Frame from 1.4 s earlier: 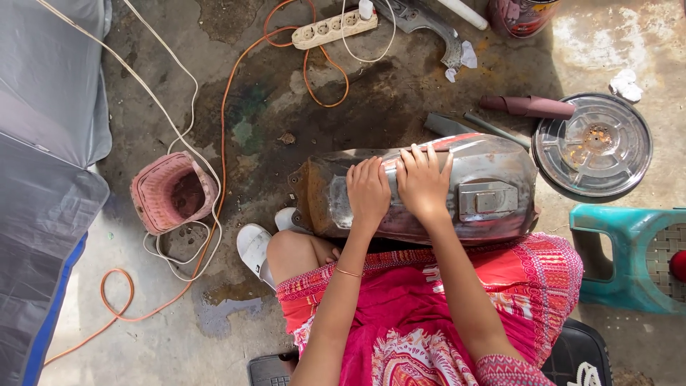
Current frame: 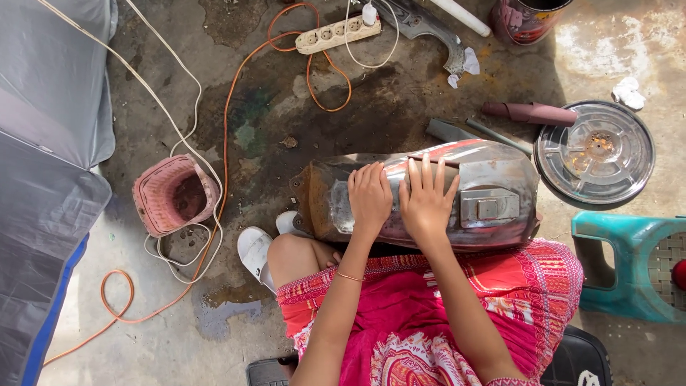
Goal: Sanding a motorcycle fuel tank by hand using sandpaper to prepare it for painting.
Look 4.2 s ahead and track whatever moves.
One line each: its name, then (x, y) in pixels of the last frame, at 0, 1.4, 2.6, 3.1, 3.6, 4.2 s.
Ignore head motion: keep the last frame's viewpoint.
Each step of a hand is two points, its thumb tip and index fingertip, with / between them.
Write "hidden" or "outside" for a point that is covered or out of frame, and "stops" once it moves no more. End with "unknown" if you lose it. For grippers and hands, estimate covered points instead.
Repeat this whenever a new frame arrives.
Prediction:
right hand: (403, 182)/(410, 161) (406, 163)/(421, 150) (401, 162)/(403, 157) (403, 195)/(406, 171) (398, 165)/(397, 160) (398, 195)/(400, 172)

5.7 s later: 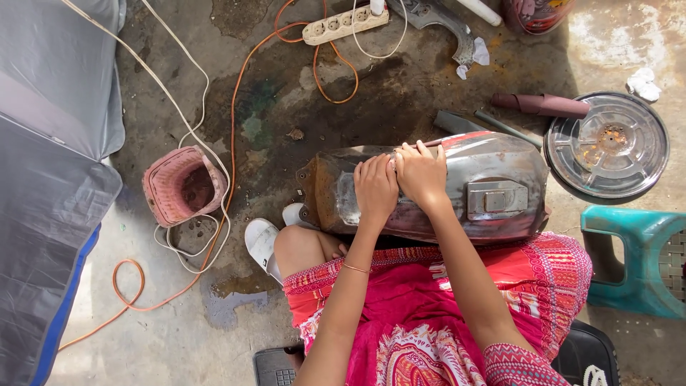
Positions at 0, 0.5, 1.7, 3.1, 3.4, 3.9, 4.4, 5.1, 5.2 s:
dark folded sandpaper: (421, 162) (429, 172) (435, 160) (441, 165) (438, 175) (435, 159) (432, 175) stops
right hand: (397, 157)/(396, 152) (405, 176)/(405, 158) (409, 154)/(413, 148) (416, 161)/(425, 146) (408, 177)/(420, 155) (410, 150)/(416, 143) (404, 176)/(411, 156) (400, 169)/(403, 154) (401, 177)/(405, 158)

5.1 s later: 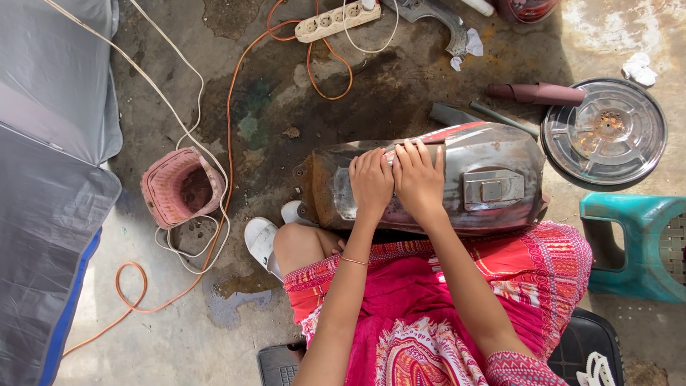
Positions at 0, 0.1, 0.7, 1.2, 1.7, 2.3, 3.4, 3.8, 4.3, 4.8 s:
right hand: (395, 162)/(398, 147) (395, 170)/(399, 150) (393, 148)/(395, 144) (398, 172)/(398, 151) (395, 151)/(396, 146) (396, 157)/(398, 147) (397, 147)/(399, 144) (400, 164)/(401, 147) (400, 148)/(403, 142) (402, 169)/(403, 149)

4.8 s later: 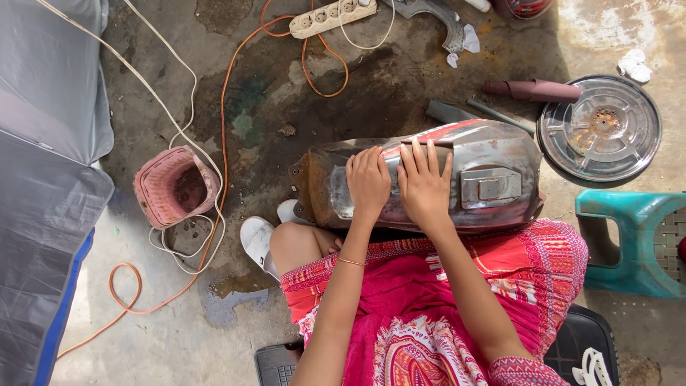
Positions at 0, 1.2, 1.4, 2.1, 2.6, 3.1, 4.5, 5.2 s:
right hand: (400, 167)/(402, 147) (398, 173)/(401, 151) (398, 152)/(401, 142) (398, 169)/(400, 148) (397, 158)/(399, 144) (397, 157)/(399, 144) (409, 162)/(413, 143) (402, 157)/(421, 138)

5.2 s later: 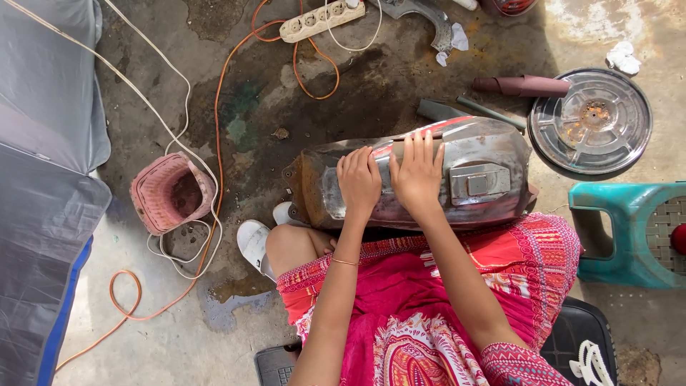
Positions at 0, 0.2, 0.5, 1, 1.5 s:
dark folded sandpaper: (418, 155) (411, 166) (406, 168) (408, 153) (405, 167)
right hand: (391, 156)/(408, 137) (384, 173)/(398, 149) (383, 180)/(394, 153) (383, 152)/(393, 134) (382, 174)/(391, 149)

